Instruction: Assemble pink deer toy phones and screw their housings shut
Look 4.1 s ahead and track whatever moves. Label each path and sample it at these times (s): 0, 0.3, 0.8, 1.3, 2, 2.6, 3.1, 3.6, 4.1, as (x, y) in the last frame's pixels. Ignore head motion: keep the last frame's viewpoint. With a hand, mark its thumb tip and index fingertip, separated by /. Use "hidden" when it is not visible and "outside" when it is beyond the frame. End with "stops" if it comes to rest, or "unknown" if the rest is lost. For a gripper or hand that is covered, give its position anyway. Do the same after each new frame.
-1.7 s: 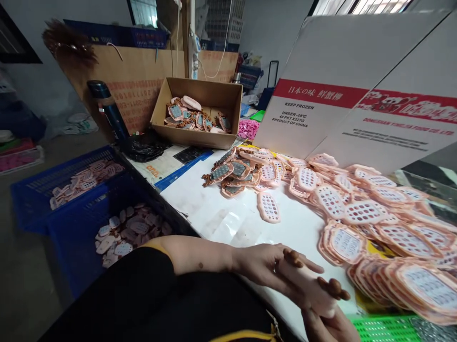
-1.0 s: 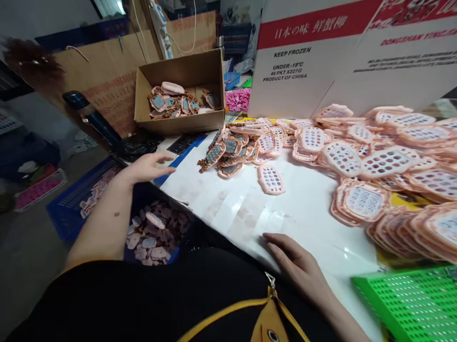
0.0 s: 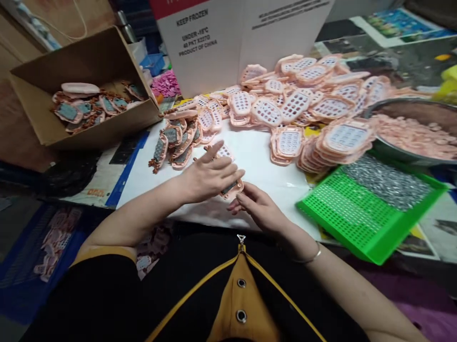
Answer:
pink antlered housing with circuit board: (227, 182) (246, 171) (222, 177) (225, 185) (222, 177) (222, 177) (228, 187) (232, 189) (234, 175)
pink keypad front housing: (288, 142) (288, 142) (288, 142) (288, 142) (289, 140) (242, 173) (251, 187) (257, 186) (242, 175)
left hand: (231, 182)/(247, 178) (231, 189)/(224, 151) (205, 166)/(234, 161) (212, 176)/(236, 173) (208, 167)/(233, 164) (207, 164)/(228, 160) (212, 170)/(237, 167) (221, 171)/(241, 171) (239, 165)/(238, 164)
right hand: (237, 195)/(232, 192) (257, 190)/(250, 192) (247, 187)/(242, 196) (230, 183)/(225, 168) (290, 155)/(288, 160) (258, 200)/(245, 198) (268, 188)/(240, 188) (269, 195)/(246, 182) (231, 201)/(237, 164)

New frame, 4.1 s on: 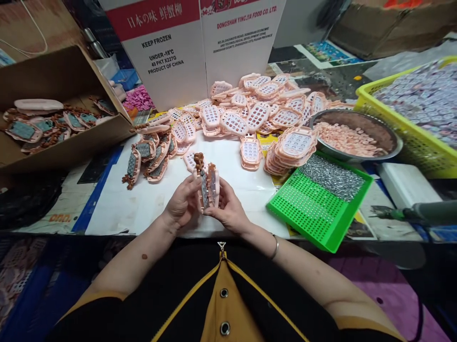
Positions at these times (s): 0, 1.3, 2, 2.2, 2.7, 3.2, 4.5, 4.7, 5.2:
pink antlered housing with circuit board: (204, 188) (206, 187) (206, 193) (208, 193) (209, 190) (212, 201) (221, 194) (222, 195) (235, 192)
pink keypad front housing: (214, 186) (214, 189) (213, 193) (214, 192) (215, 190) (221, 200) (223, 191) (224, 192) (233, 188)
left hand: (205, 178)/(207, 176) (208, 187)/(214, 174) (196, 183)/(216, 172) (191, 181)/(215, 172) (196, 176)/(210, 166) (211, 191)/(215, 176) (222, 192)/(220, 184) (224, 194)/(220, 184) (230, 203)/(227, 187)
right hand: (202, 214)/(209, 175) (197, 211)/(211, 176) (200, 214)/(206, 178) (201, 219)/(209, 176) (200, 213)/(210, 175) (222, 215)/(200, 199) (226, 200)/(223, 187) (227, 200)/(224, 188) (243, 193)/(244, 182)

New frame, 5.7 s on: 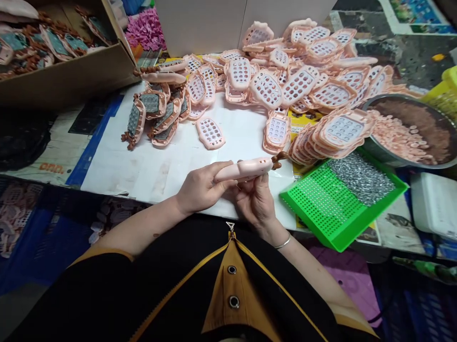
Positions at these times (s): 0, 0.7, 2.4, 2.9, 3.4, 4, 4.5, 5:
pink antlered housing with circuit board: (244, 172) (221, 165) (274, 208) (277, 205) (277, 205) (270, 213) stops
pink keypad front housing: (243, 167) (226, 163) hidden hidden hidden hidden hidden hidden
black electric screwdriver: (432, 271) hidden outside outside outside outside outside outside
left hand: (234, 182)/(233, 163) (211, 150)/(222, 146) (285, 205)/(289, 201) (292, 207)/(289, 199) (294, 207)/(286, 199) (287, 215)/(283, 204) stops
right hand: (261, 171)/(255, 163) (220, 182)/(222, 161) outside unknown

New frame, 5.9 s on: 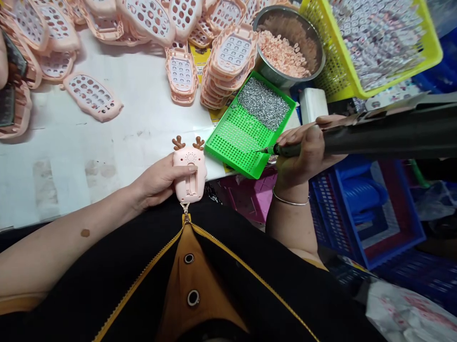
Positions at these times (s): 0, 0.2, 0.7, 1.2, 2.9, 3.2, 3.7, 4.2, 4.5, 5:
pink antlered housing with circuit board: (189, 174) (189, 173) (190, 173) (189, 173) (184, 179) (178, 164) (181, 160) stops
black electric screwdriver: (375, 136) (373, 134) (377, 139) (374, 130) hidden (374, 143) (370, 134) (368, 133) (360, 151) (314, 169)
left hand: (203, 168)/(200, 159) (202, 167)/(200, 158) (202, 168)/(200, 159) (202, 168)/(201, 158) (198, 175)/(196, 167) (183, 154)/(190, 149) (189, 163)/(187, 139) (192, 161)/(185, 137) stops
right hand: (314, 125)/(316, 122) (312, 123)/(315, 121) (330, 127)/(329, 125) (318, 121)/(316, 119) unknown

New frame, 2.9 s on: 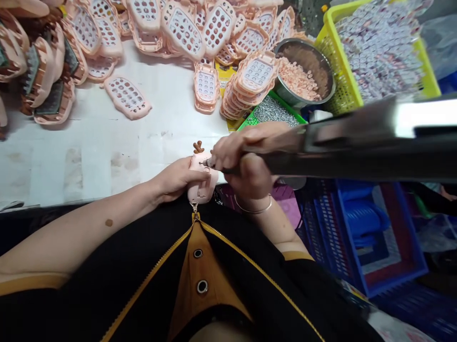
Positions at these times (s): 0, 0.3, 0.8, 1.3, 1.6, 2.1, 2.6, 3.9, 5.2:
pink antlered housing with circuit board: (202, 178) (197, 163) (200, 160) stops
black electric screwdriver: hidden (384, 159) (379, 154) (376, 153) (371, 166) (340, 172) (331, 169) (370, 155) (313, 193)
left hand: (216, 175)/(213, 168) (204, 154)/(209, 151) (209, 163)/(206, 142) (211, 162)/(204, 140) (210, 160)/(204, 139) (211, 160)/(205, 139) (212, 161)/(205, 143) (211, 159)/(203, 136) (212, 158)/(204, 143)

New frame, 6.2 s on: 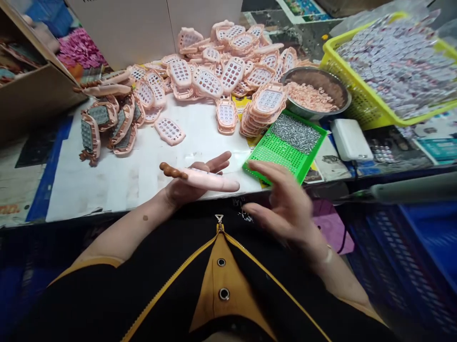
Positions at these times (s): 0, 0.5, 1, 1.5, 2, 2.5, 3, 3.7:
pink antlered housing with circuit board: (207, 181) (193, 166) (77, 246) hidden hidden hidden hidden hidden
pink keypad front housing: (209, 184) (197, 163) hidden hidden hidden hidden hidden hidden
pink antlered housing with circuit board: (89, 136) (89, 136) (89, 136) (78, 137) (181, 147) (163, 135) (140, 134) (148, 134)
pink keypad front housing: (226, 113) (226, 113) (226, 113) (226, 113) (226, 113) (226, 113) (224, 112) (176, 136)
left hand: (209, 170)/(206, 175) (194, 172)/(209, 158) (67, 219)/(72, 198) (102, 151)/(71, 128) (178, 168)/(177, 137) (157, 138)/(173, 120) (100, 126)/(163, 122) (116, 124)/(167, 124)
right hand: (240, 205)/(246, 168) (206, 186)/(200, 171) (185, 186)/(184, 183) (186, 193)/(183, 192) (194, 147)/(195, 153) (183, 143)/(181, 153) (212, 131)/(215, 122) (186, 163)/(183, 158)

